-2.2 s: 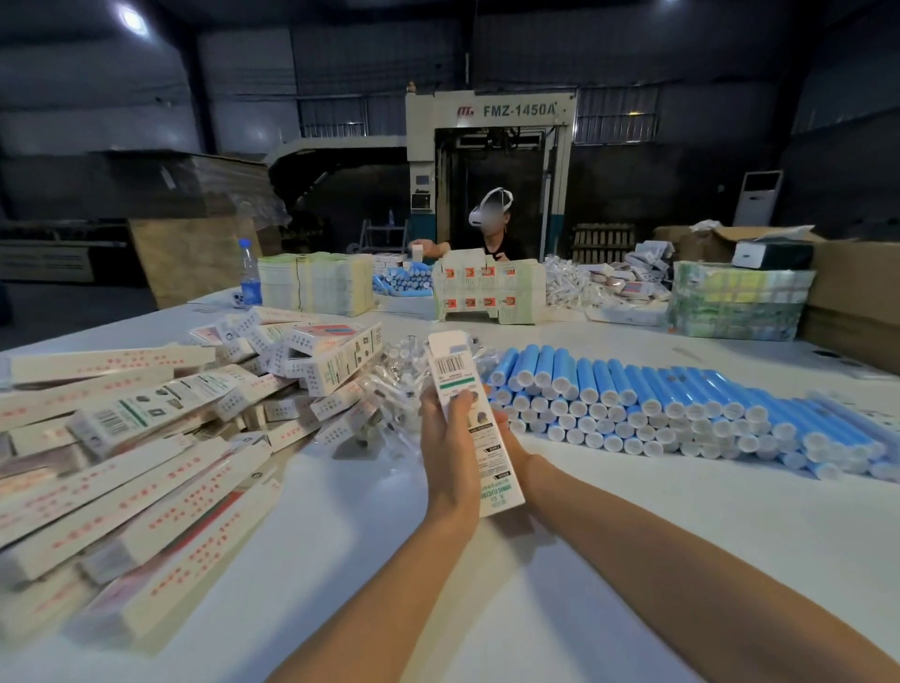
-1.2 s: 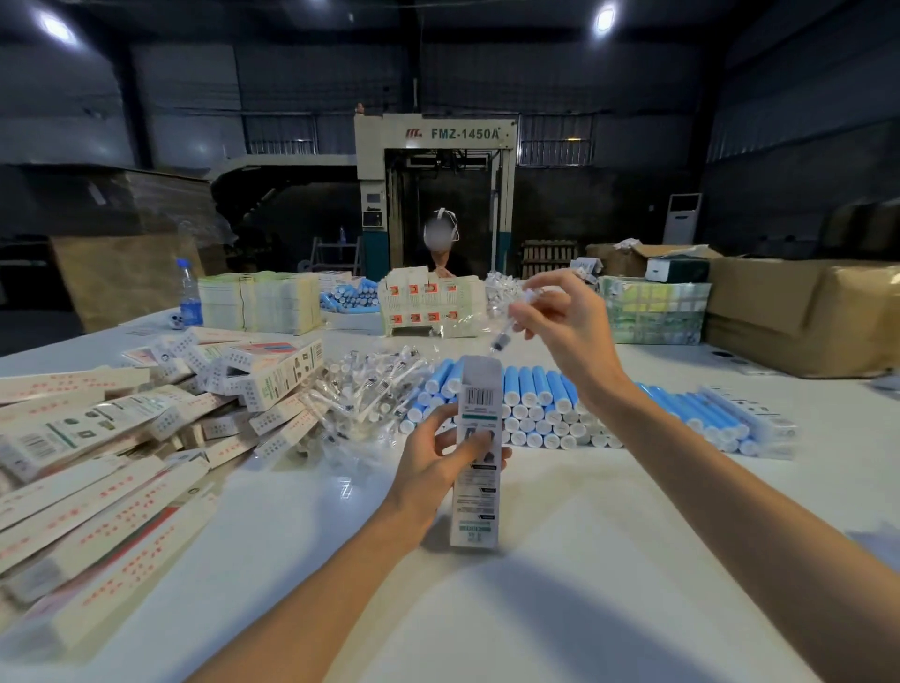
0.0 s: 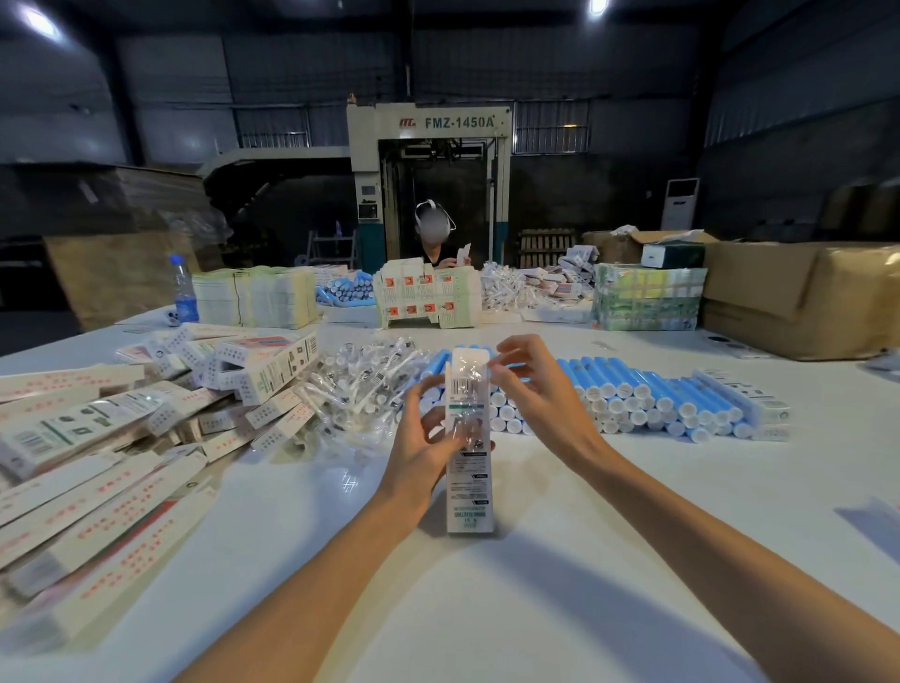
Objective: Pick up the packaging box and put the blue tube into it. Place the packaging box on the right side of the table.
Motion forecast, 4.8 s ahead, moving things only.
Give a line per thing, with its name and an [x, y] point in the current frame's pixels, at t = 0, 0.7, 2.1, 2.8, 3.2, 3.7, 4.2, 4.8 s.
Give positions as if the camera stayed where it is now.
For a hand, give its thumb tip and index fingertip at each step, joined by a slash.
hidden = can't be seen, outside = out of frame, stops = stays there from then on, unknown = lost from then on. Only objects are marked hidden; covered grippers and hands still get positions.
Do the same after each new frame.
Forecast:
white printed packaging box: [470, 445] [481, 459] [475, 461] [474, 464] [473, 464] [507, 441] [890, 497] outside
clear plastic wrapper: [468, 391] [489, 450] [542, 601] stops
left hand: [478, 425]/[450, 381] [485, 430]/[467, 381] [485, 430]/[453, 379] [488, 426]/[460, 378] [484, 427]/[463, 382] [479, 424]/[451, 389] [488, 477]/[506, 484] [480, 477]/[500, 488]
right hand: [495, 366]/[499, 353] [485, 402]/[484, 393] [482, 375]/[482, 377] [484, 400]/[473, 383] [481, 400]/[472, 374] [502, 416]/[488, 422] [869, 500]/outside outside

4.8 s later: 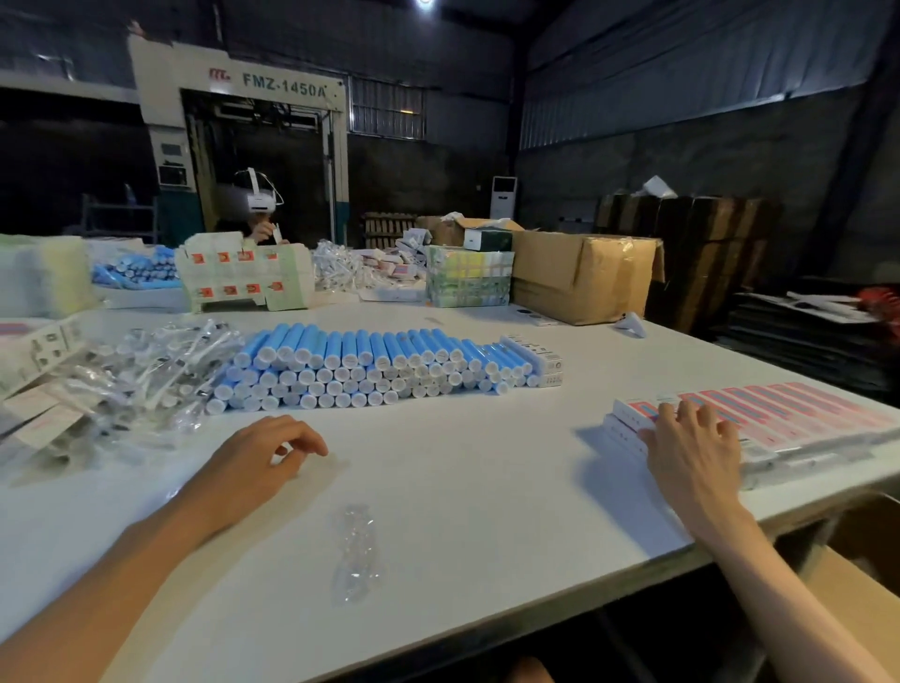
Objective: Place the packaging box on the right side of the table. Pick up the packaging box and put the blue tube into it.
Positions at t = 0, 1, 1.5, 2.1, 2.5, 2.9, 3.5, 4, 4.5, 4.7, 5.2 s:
white printed packaging box: outside outside outside [261, 382] [233, 397] [230, 388] [243, 399] [258, 408] [157, 407] [73, 400] [81, 398]
blue tube with white cap: hidden hidden hidden hidden hidden [297, 338] [323, 277] [291, 303] hidden hidden hidden
left hand: [301, 453]/[321, 459] outside outside [236, 355]/[264, 364] [215, 369]/[238, 383] [230, 363]/[247, 374] [260, 369]/[254, 369] [275, 375]/[274, 376] [141, 373]/[167, 389] [29, 387]/[54, 398] [35, 382]/[43, 384]
right hand: [657, 442]/[679, 430] [346, 423]/[341, 437] [346, 422]/[341, 435] [363, 394]/[357, 406] [324, 321]/[332, 325] [306, 336]/[315, 335] [323, 271]/[311, 270] [281, 316]/[294, 268] [275, 349]/[267, 339] [237, 400]/[207, 386] [201, 422]/[194, 432]

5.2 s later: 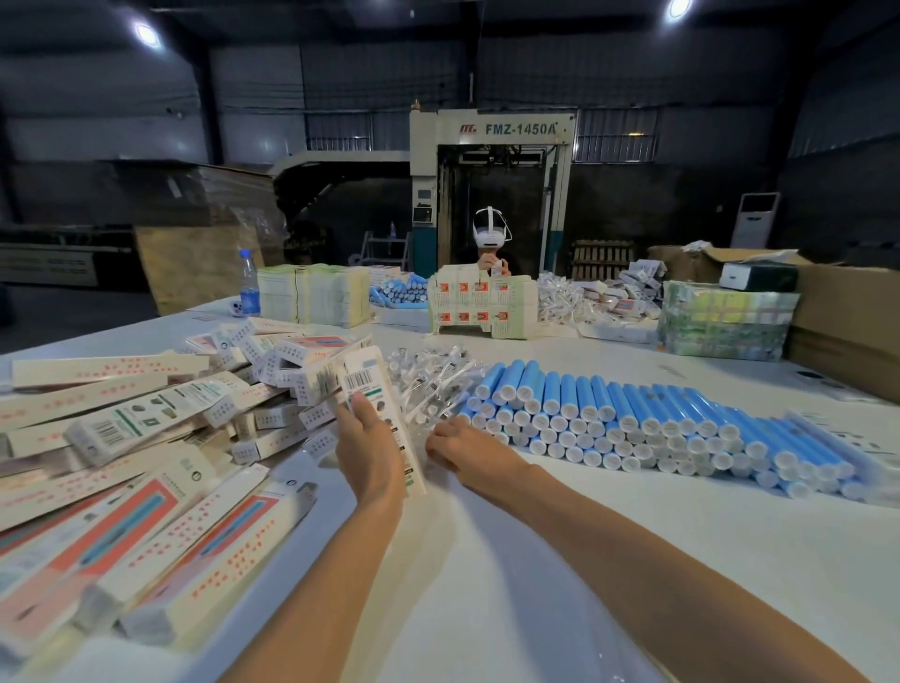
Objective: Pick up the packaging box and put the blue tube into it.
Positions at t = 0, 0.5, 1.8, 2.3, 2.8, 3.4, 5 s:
white printed packaging box: [382, 420] [483, 425] [537, 466] [539, 487] [545, 494] [542, 501] [552, 471]
left hand: [349, 393]/[350, 393] [469, 401]/[471, 393] [534, 438]/[515, 378] [545, 451]/[540, 399] [549, 449]/[543, 399] [549, 453]/[547, 401] [531, 439]/[511, 397]
right hand: [445, 447]/[438, 454] [557, 369]/[570, 352] [549, 431]/[556, 387] [555, 428]/[549, 422] [569, 396]/[573, 398] [566, 403]/[568, 408] [559, 434]/[541, 414]

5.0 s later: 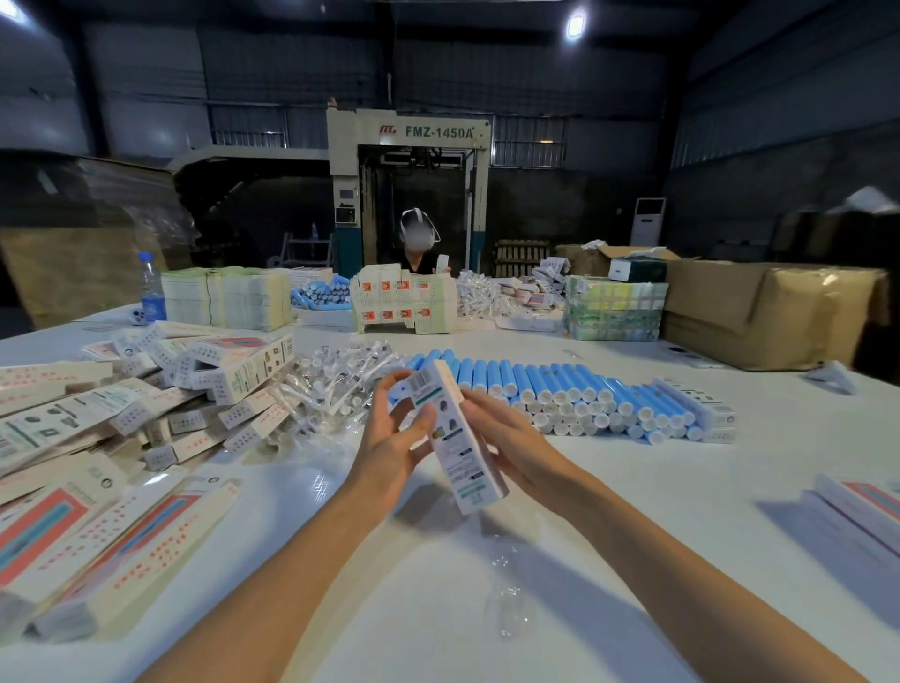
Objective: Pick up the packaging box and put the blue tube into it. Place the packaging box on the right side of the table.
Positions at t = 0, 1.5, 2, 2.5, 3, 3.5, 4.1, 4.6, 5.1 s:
white printed packaging box: [457, 437] hidden hidden outside hidden hidden hidden hidden hidden
white printed packaging box: [91, 546] [91, 546] [91, 546] [91, 546] [91, 546] [60, 573] [367, 425] [383, 426] [380, 413]

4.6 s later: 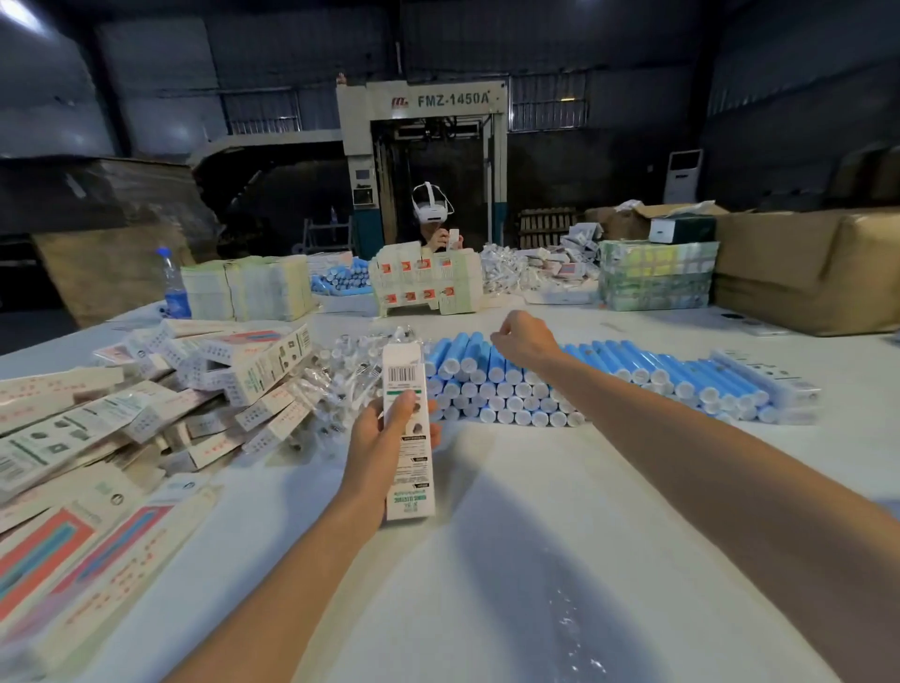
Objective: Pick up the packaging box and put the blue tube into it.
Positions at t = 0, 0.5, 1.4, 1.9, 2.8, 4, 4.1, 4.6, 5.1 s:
white printed packaging box: [408, 431] [401, 417] [421, 445] [342, 442] [340, 408] [456, 468] [458, 467] [456, 467] [461, 476]
blue tube with white cap: hidden [471, 353] [454, 320] hidden hidden hidden hidden hidden hidden
small white item in clear wrap: hidden hidden hidden hidden [395, 364] [456, 352] hidden hidden hidden
left hand: [408, 395]/[416, 393] [411, 385]/[414, 374] [439, 402]/[437, 400] [336, 399]/[340, 405] [347, 371]/[356, 369] [469, 420]/[461, 406] [470, 418]/[462, 404] [468, 417]/[429, 366] [471, 421]/[452, 379]
right hand: [499, 336]/[507, 342] [474, 344]/[488, 332] [444, 333]/[454, 267] [425, 359]/[410, 350] [415, 388]/[408, 392] [463, 348]/[459, 339] [461, 351]/[456, 348] [479, 379]/[483, 354] [472, 404]/[465, 385]

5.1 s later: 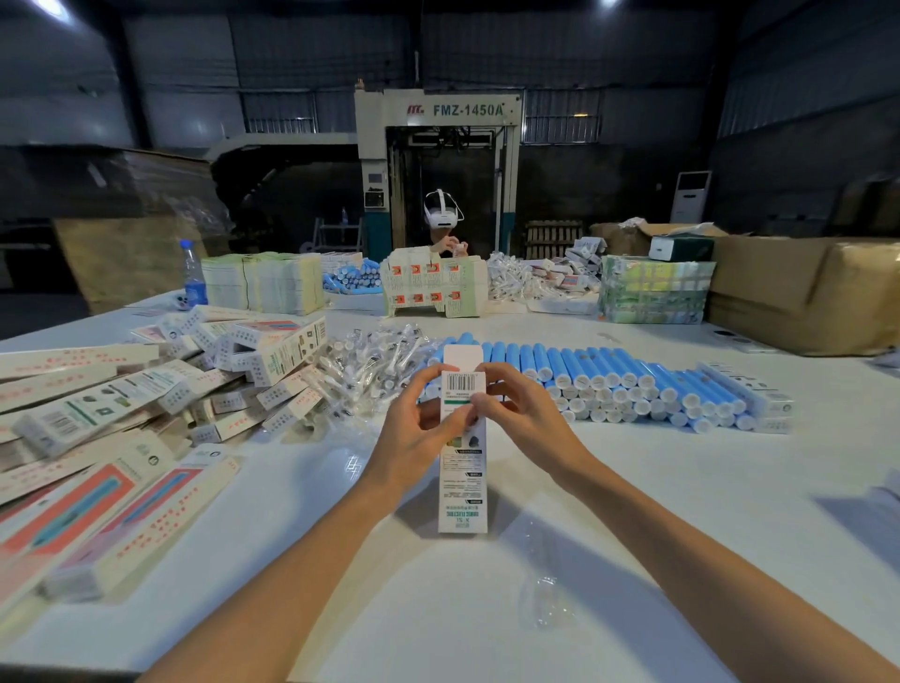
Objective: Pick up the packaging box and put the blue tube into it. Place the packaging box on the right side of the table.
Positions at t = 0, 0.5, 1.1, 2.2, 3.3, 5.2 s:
white printed packaging box: [463, 442] [461, 446] [462, 449] [461, 451] [505, 425] outside
left hand: [472, 406]/[457, 369] [473, 408]/[460, 370] [472, 410]/[449, 368] [475, 409]/[453, 367] [462, 405]/[453, 379] [476, 484]/[500, 496]
right hand: [474, 391]/[468, 375] [480, 358]/[479, 355] [472, 364]/[471, 371] [476, 373]/[466, 372] [505, 411]/[490, 414] outside

